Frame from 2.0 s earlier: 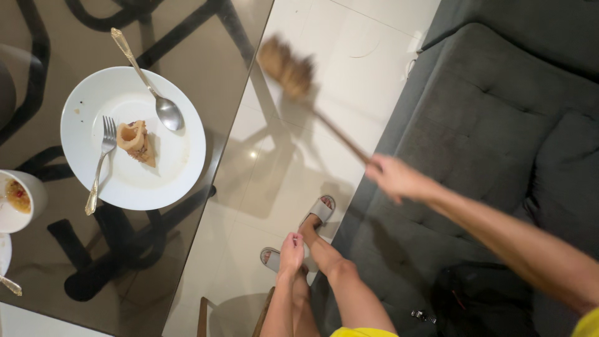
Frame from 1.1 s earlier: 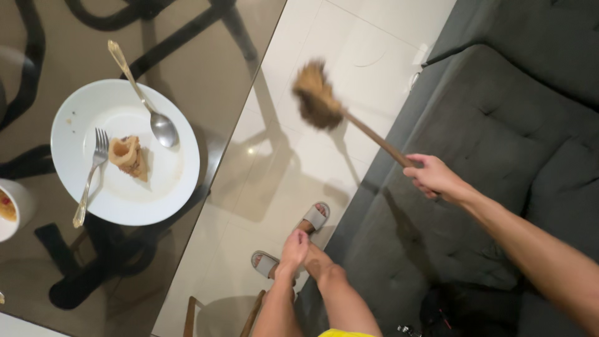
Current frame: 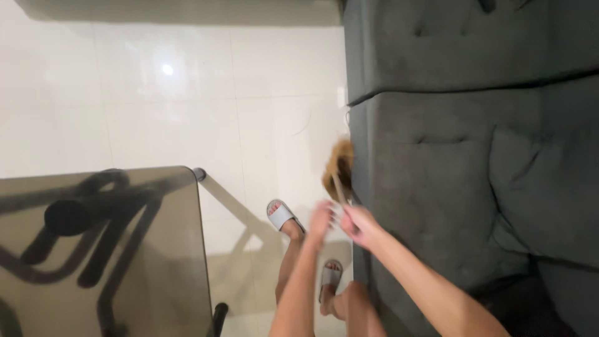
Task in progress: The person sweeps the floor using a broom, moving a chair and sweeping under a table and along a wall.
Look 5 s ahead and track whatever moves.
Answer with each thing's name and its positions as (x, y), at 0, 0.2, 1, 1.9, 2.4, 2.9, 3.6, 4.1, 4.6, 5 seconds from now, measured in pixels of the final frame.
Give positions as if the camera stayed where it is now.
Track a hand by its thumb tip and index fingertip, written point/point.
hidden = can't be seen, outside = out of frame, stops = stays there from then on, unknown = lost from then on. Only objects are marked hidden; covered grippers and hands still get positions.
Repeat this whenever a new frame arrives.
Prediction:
straw broom with brown handle: (338, 185) (317, 171) (319, 113) (309, 35) (278, 9) (208, 56) (264, 123) (147, 20) (320, 53) outside
left hand: (330, 207)/(335, 211) (292, 197)/(298, 197) (273, 185)/(282, 186) (289, 139)/(298, 141) (286, 139)/(296, 140) (272, 166)/(289, 162) (295, 181)/(305, 185) (295, 151)/(306, 155) (274, 130)/(285, 132) (253, 87)/(265, 91)
right hand: (347, 212)/(349, 218) (300, 203)/(301, 199) (353, 181)/(353, 171) (375, 91)/(372, 91) (282, 60)/(283, 57) (308, 96)/(296, 86) (303, 111)/(304, 116) (251, 49)/(235, 40) (397, 54)/(391, 60) (274, 27)/(277, 18)

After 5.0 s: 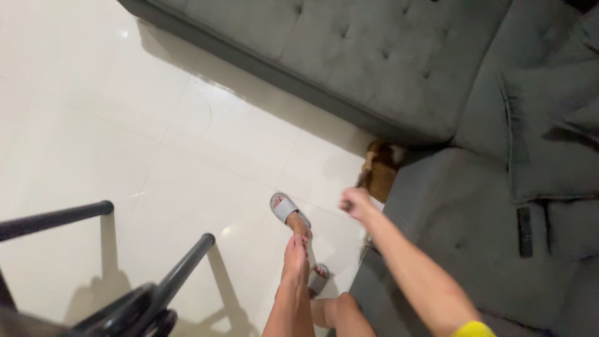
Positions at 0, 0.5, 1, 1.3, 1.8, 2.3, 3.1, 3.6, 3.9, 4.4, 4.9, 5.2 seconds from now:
straw broom with brown handle: (366, 173) (186, 81) (299, 130) (311, 123) (145, 58) (37, 15) (11, 4) (22, 35) (58, 17) outside outside outside
left hand: (299, 235)/(307, 241) (257, 201)/(265, 206) (242, 188)/(249, 195) (235, 179)/(243, 184) (196, 161)/(207, 166) (173, 137)/(178, 136) (113, 129)/(121, 133) (91, 139)/(101, 143) (97, 133)/(108, 137) (104, 137)/(114, 143) (62, 79)/(91, 80) (85, 99)/(103, 101)
right hand: (341, 194)/(348, 192) (237, 131)/(236, 125) (363, 188)/(364, 183) (316, 146)/(323, 146) (157, 93)/(161, 92) (142, 44)/(150, 54) (49, 22)/(57, 20) (58, 26)/(75, 35) (79, 19)/(80, 12) (16, 11)/(25, 12) outside/(34, 20) (23, 44)/(38, 53)

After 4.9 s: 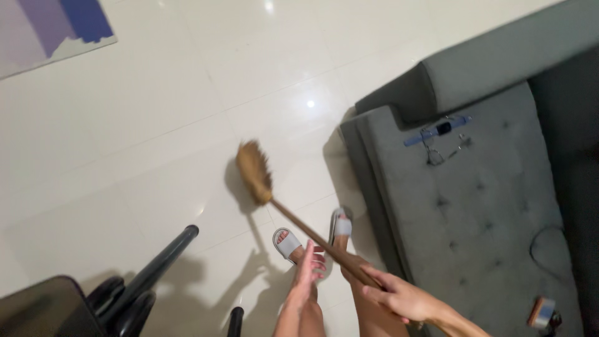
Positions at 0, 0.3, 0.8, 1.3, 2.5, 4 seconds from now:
straw broom with brown handle: (284, 211) (265, 251) (322, 120) (294, 117) (274, 96) (285, 213)
left hand: (311, 246)/(324, 253) (301, 243)/(307, 248) (312, 220)/(321, 221) (325, 235)/(326, 238) (340, 239)/(341, 240) (357, 316)/(359, 315)
right hand: (364, 291)/(362, 268) (333, 255)/(333, 261) (389, 124)/(382, 122) (388, 148)/(374, 129) (333, 131)/(332, 125) (374, 248)/(370, 235)

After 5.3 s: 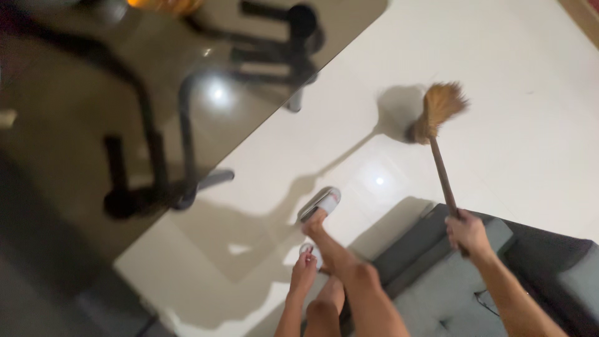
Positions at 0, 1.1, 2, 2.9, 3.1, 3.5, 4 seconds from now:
straw broom with brown handle: (436, 153) (362, 299) (442, 129) (412, 45) (484, 98) (506, 93) outside
left hand: (315, 255)/(314, 258) (352, 221)/(346, 220) (349, 179)/(343, 180) (384, 119)/(378, 124) (401, 120)/(394, 125) (399, 99)/(394, 105) (370, 62)/(366, 67)
right hand: (447, 218)/(448, 210) (359, 326)/(358, 324) (402, 199)/(405, 192) (440, 95)/(431, 95) (537, 153)/(521, 156) (534, 152)/(535, 155) outside

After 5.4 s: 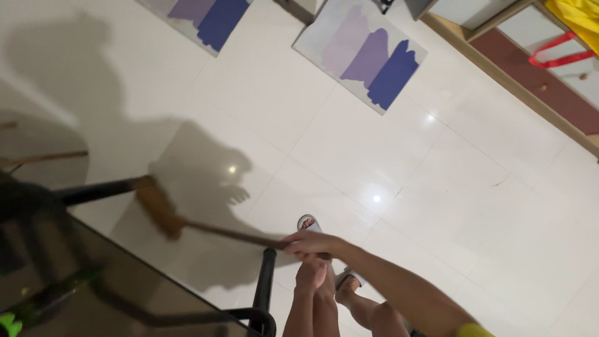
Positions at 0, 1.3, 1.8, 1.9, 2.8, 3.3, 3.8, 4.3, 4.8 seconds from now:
straw broom with brown handle: (204, 227) (567, 228) (490, 103) (499, 126) (580, 99) (553, 58) outside outside outside
left hand: (323, 260)/(321, 261) (431, 241)/(424, 239) (439, 197)/(431, 198) (439, 178)/(430, 179) (435, 149)/(426, 150) (460, 141)/(449, 141) (517, 142)/(504, 142) (515, 145)/(497, 144) (550, 132)/(531, 147)
right hand: (287, 253)/(277, 250) (572, 295)/(561, 289) (512, 171)/(490, 166) (524, 194)/(504, 185) outside/(591, 173) (572, 113)/(560, 112) outside outside outside

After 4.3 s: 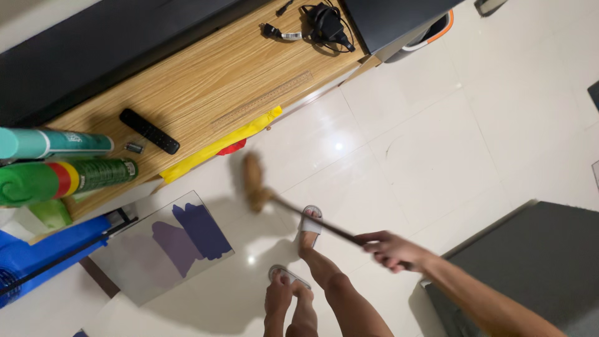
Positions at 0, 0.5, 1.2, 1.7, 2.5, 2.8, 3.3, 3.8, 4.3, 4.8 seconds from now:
straw broom with brown handle: (285, 205) (328, 198) (433, 216) (349, 305) (447, 225) (365, 299) (417, 256) (492, 265) (455, 308) (558, 252)
left hand: (286, 277)/(282, 274) (286, 253)/(294, 266) (346, 191)/(348, 202) (359, 186)/(350, 188) (372, 177)/(362, 175) (383, 169)/(370, 164) (382, 171)/(371, 164) (417, 214)/(407, 209) (407, 217)/(397, 212) (429, 217)/(415, 218)
right hand: (368, 250)/(359, 240) (386, 235)/(380, 229) (453, 331)/(442, 325) (338, 305)/(340, 318) (381, 271)/(381, 257) (321, 320)/(315, 316) (393, 254)/(388, 253) (453, 312)/(438, 306) (435, 299)/(425, 303) (514, 289)/(499, 278)

